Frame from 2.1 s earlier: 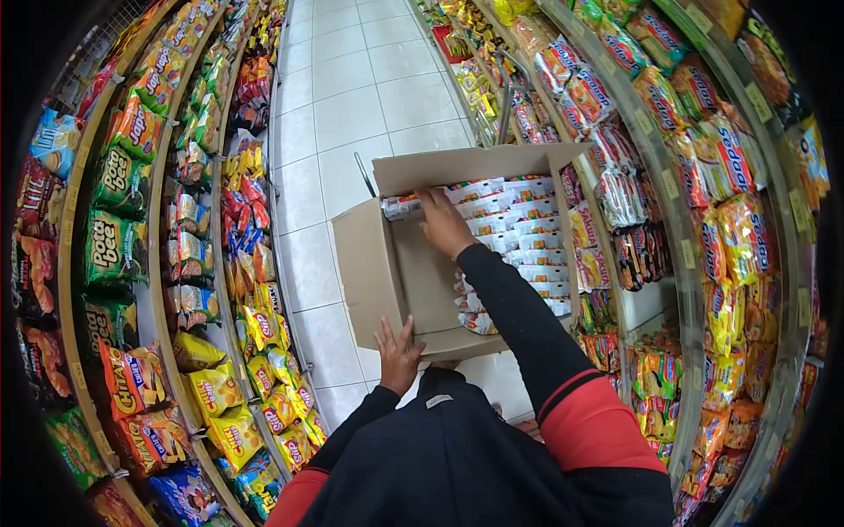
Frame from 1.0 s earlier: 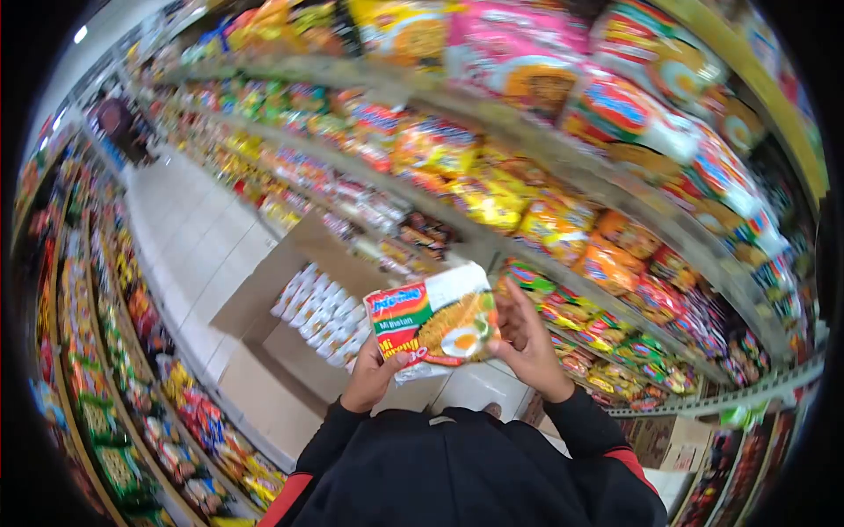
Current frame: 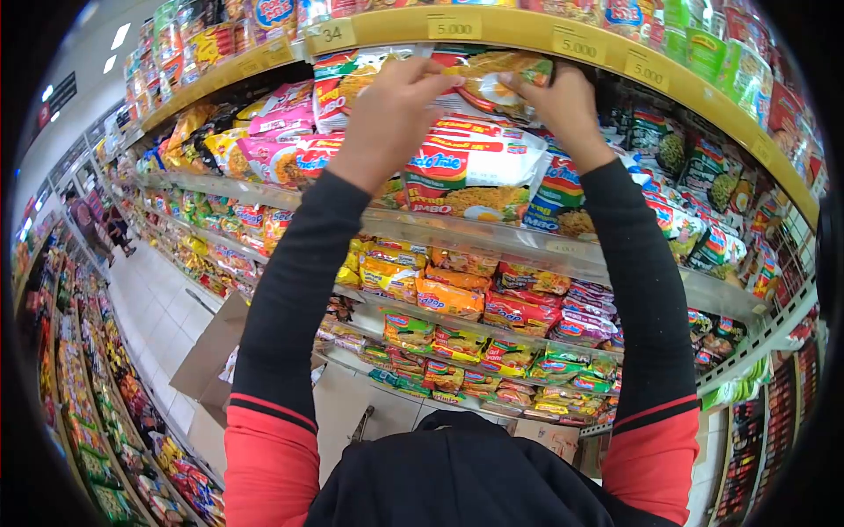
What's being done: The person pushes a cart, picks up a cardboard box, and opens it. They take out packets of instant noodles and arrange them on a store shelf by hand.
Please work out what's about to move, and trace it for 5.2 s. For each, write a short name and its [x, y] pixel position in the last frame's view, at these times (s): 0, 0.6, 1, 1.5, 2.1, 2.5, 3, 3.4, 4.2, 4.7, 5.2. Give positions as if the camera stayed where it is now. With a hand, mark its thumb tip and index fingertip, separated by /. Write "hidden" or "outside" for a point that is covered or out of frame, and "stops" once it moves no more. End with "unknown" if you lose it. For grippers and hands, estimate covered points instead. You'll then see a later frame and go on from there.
red and white Indomie Jumbo noodle packet: hidden hidden hidden [267, 403] [268, 400] [266, 395] [345, 350] [460, 371] [482, 103] [482, 89] [473, 89]
left hand: [437, 110]/[458, 78] [447, 110]/[471, 66] [196, 324]/[178, 287] [268, 423]/[263, 417] [270, 420]/[268, 418] [286, 422]/[279, 412] [329, 358]/[328, 323] [462, 366]/[479, 322] [456, 148]/[441, 78] [439, 133]/[438, 81] [386, 134]/[377, 74]
right hand: [504, 79]/[536, 66] [517, 101]/[547, 88] [544, 252]/[566, 211] [292, 413]/[285, 405] [297, 415]/[302, 409] [288, 404]/[292, 396] [377, 350]/[393, 306] [468, 378]/[482, 314] [532, 91]/[548, 79] [527, 114]/[547, 76] [436, 143]/[434, 79]

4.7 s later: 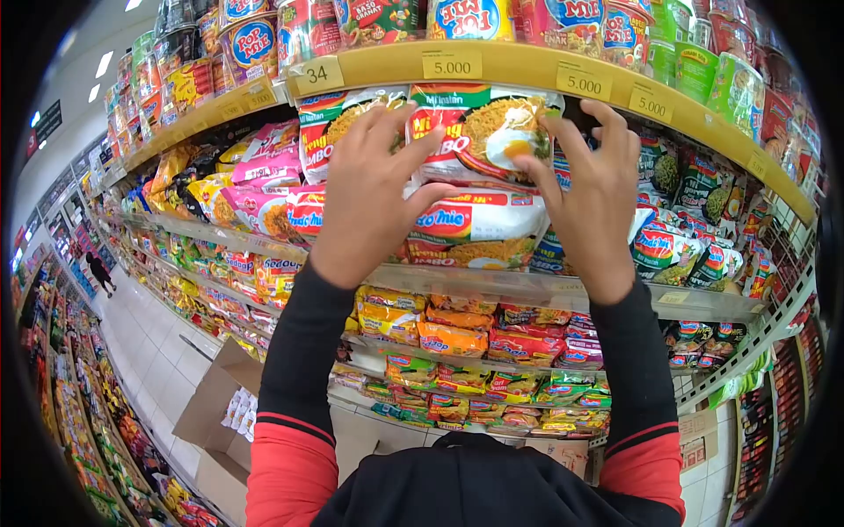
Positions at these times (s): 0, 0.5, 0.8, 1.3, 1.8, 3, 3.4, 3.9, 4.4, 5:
left hand: [441, 186]/[439, 129] [381, 186]/[368, 119] [384, 187]/[359, 126] [435, 198]/[435, 135] [518, 292]/[518, 223] [582, 282]/[598, 258] [580, 284]/[596, 258] [587, 295]/[598, 262] [585, 296]/[597, 261] [600, 310]/[608, 248]
right hand: [533, 161]/[555, 120] [436, 193]/[433, 126] [432, 211]/[440, 143] [422, 218]/[452, 140] [631, 254]/[633, 193] [549, 122]/[538, 111] [550, 119]/[541, 108] [545, 117]/[536, 105] [543, 114]/[535, 103] [584, 135]/[569, 123]

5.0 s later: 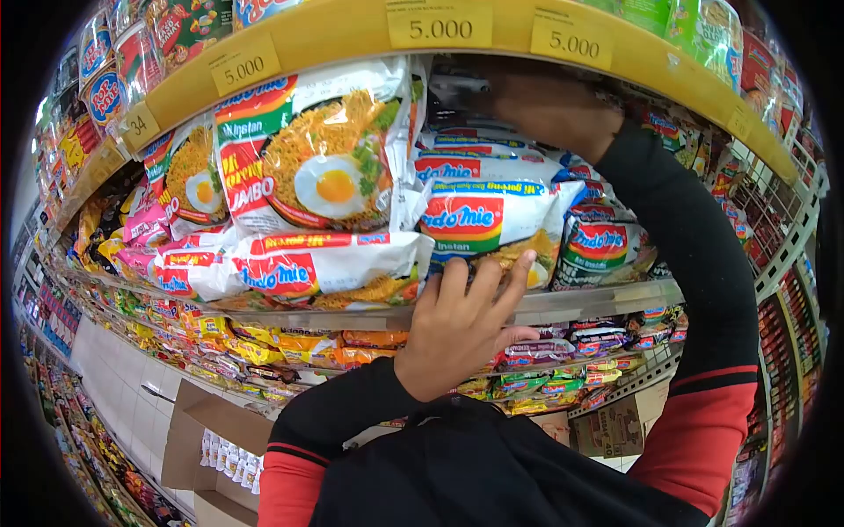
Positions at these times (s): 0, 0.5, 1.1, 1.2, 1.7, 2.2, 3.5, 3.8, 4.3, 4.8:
blue and white Indomie noodle packet: [462, 95] [549, 144] [501, 230] [509, 228] [504, 229] [503, 251] [490, 257] [487, 236] [486, 236] [491, 259]
left hand: [527, 335]/[529, 258] [514, 371]/[518, 289] [468, 328]/[495, 245] [457, 309]/[517, 213] [457, 247]/[497, 168] [449, 264]/[509, 199] [382, 325]/[328, 257] [354, 264]/[286, 191] [355, 251]/[287, 178] [331, 273]/[278, 206]
right hand: [484, 103]/[462, 90] [612, 187]/[608, 186] [522, 356]/[513, 340] [542, 339]/[537, 326] [561, 258]/[556, 186] [553, 278]/[556, 217] [463, 263]/[478, 181] [423, 250]/[457, 189] [424, 253]/[448, 206] [466, 273]/[489, 193]

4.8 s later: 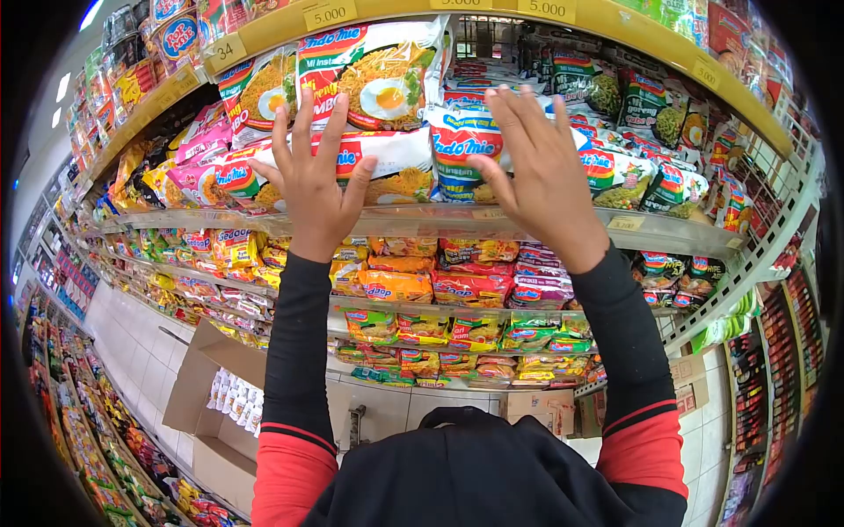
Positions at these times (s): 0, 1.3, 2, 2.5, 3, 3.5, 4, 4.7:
left hand: [377, 154]/[347, 100] [362, 236]/[334, 213] [357, 244]/[332, 213] [332, 249]/[279, 223] [304, 177]/[251, 155] [335, 273]/[300, 252] [486, 307]/[499, 288] [624, 129]/[592, 127]
right hand: [478, 154]/[493, 96] [529, 238]/[523, 206] [522, 233]/[521, 222] [522, 257]/[518, 213] [518, 302]/[517, 263] [549, 312]/[554, 276] [704, 165]/[713, 136] [670, 134]/[673, 97]

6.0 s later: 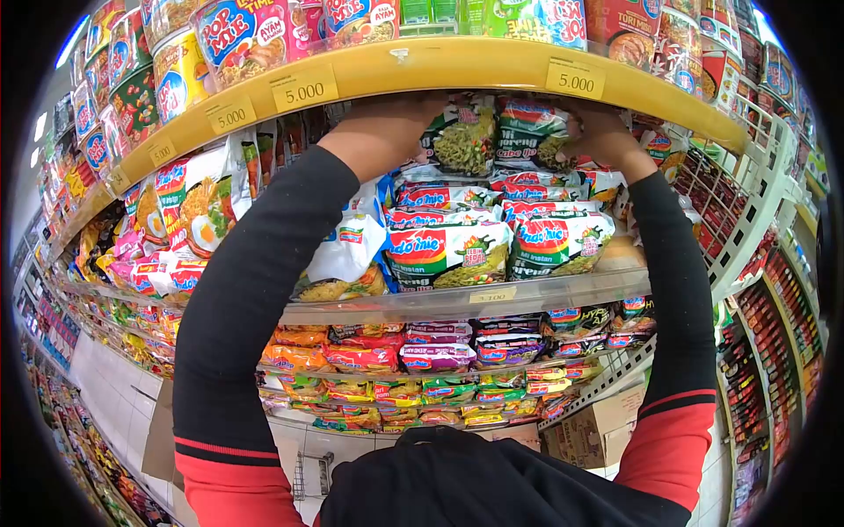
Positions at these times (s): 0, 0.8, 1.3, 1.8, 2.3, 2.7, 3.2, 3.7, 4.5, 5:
green Indomie noodle packet: [534, 133] [441, 143] [446, 148] [445, 144] [445, 144] [445, 144] hidden hidden hidden hidden
green Indomie noodle packet: hidden hidden [535, 130] [530, 128] [532, 129] [563, 126] [456, 157] [446, 155] [444, 150] [439, 156]
left hand: [414, 146]/[442, 100] [428, 231]/[446, 150] [453, 226]/[438, 170] [494, 233]/[444, 172] [489, 237]/[451, 171] [486, 236]/[448, 171] [451, 220]/[401, 109] [411, 202]/[418, 122] [479, 237]/[482, 171] [475, 246]/[471, 178]
right hand: [562, 161]/[559, 112] [460, 155]/[463, 107] [529, 122]/[527, 88] [543, 135]/[545, 106] [546, 143]/[551, 98] [592, 93]/[593, 86] [474, 162]/[493, 126] [477, 171]/[492, 114] [540, 83]/[539, 74] [554, 90]/[557, 83]

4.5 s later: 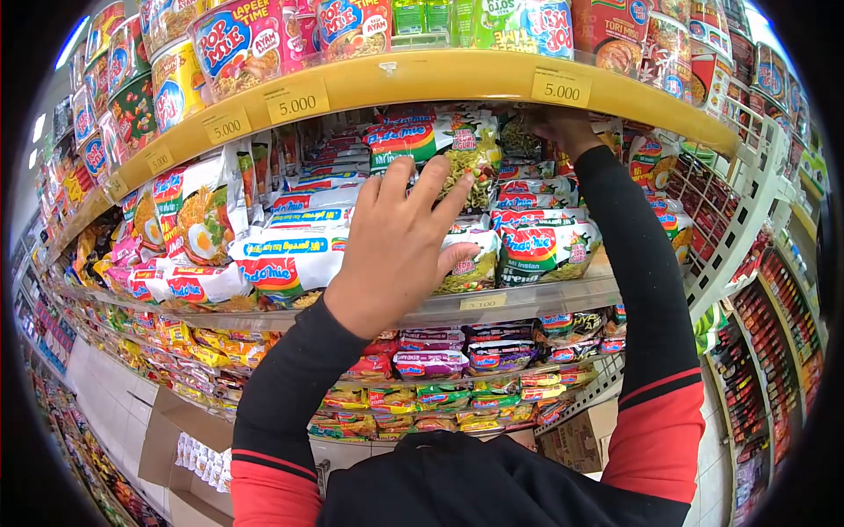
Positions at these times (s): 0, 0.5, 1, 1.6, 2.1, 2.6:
green Indomie noodle packet: [433, 161] [428, 166] [441, 176] [444, 171] [456, 170] [470, 175]
green Indomie noodle packet: [517, 134] [522, 122] [562, 151] [527, 137] [517, 135] [519, 135]
left hand: [468, 245]/[470, 180] [464, 253]/[459, 188] [441, 218]/[451, 149] [432, 208]/[452, 129] [452, 230]/[476, 138] [432, 370]/[408, 263]
right hand: [530, 92]/[529, 82] [543, 98]/[547, 92] [594, 149]/[584, 126] [537, 153]/[528, 120] [536, 149]/[515, 118] [614, 147]/[605, 123]

